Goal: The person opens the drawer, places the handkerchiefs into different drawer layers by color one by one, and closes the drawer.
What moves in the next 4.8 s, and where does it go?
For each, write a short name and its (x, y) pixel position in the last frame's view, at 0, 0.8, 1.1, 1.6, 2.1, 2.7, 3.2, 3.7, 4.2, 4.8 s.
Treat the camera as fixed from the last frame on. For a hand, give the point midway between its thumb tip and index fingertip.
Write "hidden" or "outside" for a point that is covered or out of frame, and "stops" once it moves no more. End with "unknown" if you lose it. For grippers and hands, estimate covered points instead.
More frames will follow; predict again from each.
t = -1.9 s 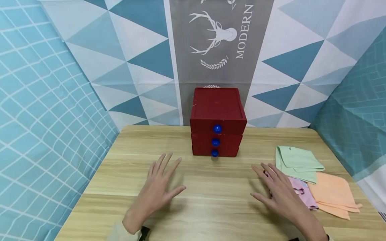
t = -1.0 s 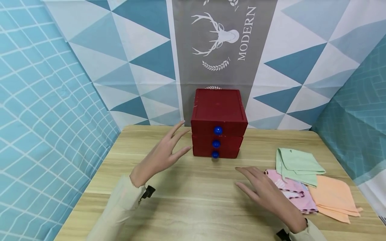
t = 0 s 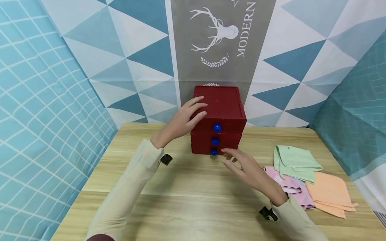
red drawer with blue knob: (218, 125) (218, 125) (219, 127) (219, 127) (218, 127) (219, 132) (220, 135) (220, 138) (221, 142) (222, 150)
right hand: (219, 158) (214, 138) (213, 133) (213, 133) (214, 135) (215, 140) (216, 144) (216, 147) (217, 153) (219, 162)

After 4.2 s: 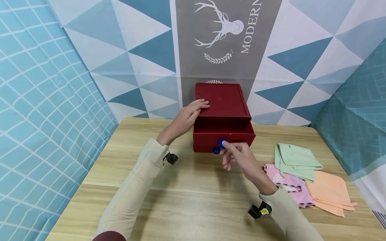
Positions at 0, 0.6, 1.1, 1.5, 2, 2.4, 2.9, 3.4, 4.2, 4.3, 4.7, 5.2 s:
red drawer with blue knob: (223, 140) (224, 147) (225, 154) (225, 160) stops
right hand: (219, 150) (221, 159) (221, 166) (221, 174) (220, 176) (242, 173) (285, 166) (305, 164) (300, 148) (298, 146) (297, 146) (301, 149)

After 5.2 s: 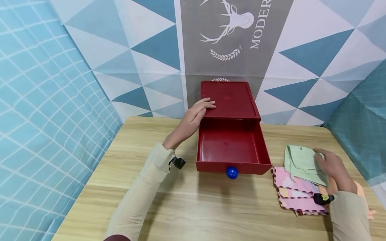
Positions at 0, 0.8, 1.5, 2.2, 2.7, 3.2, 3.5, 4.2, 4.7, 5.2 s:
light green handkerchief: (306, 164) (309, 163) (312, 162) (315, 160) (320, 156) (323, 153) (322, 150) (317, 145) (317, 146) (319, 142)
right hand: (314, 151) (324, 152) (329, 149) (333, 142) (341, 139) (343, 134) (342, 133) (342, 129) (343, 128) (349, 124)

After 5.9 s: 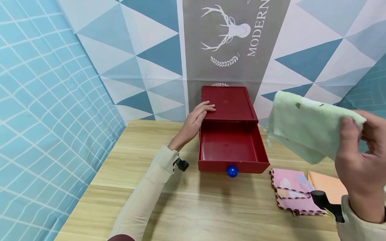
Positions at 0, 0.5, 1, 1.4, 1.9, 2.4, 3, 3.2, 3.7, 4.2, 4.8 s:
light green handkerchief: (311, 126) (286, 124) (257, 126) (242, 127) (233, 129) (236, 132) (236, 138) (233, 139) stops
right hand: (351, 117) (325, 111) (286, 110) (265, 109) (249, 111) (248, 114) (244, 121) (239, 124) (236, 129) (236, 125) (243, 129)

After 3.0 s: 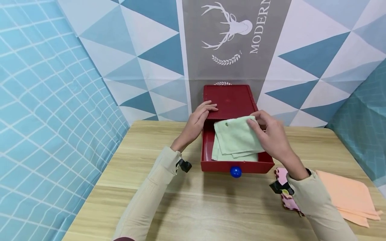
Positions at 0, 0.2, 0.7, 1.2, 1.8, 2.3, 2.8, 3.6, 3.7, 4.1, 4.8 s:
right hand: (246, 120) (242, 124) (238, 128) (238, 125) (246, 128) (254, 135) (258, 182) (231, 185) (231, 183) (228, 181) (232, 179)

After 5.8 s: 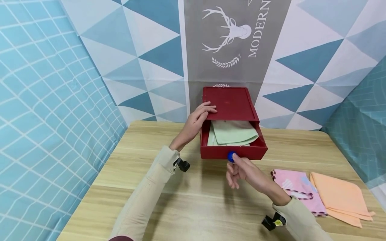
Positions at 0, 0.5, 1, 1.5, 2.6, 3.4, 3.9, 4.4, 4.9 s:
red drawer with blue knob: (233, 153) (232, 146) (231, 141) (230, 135) (230, 128) stops
right hand: (231, 167) (230, 159) (229, 153) (227, 145) (226, 136) (223, 153) (220, 146) (222, 147) (222, 149)

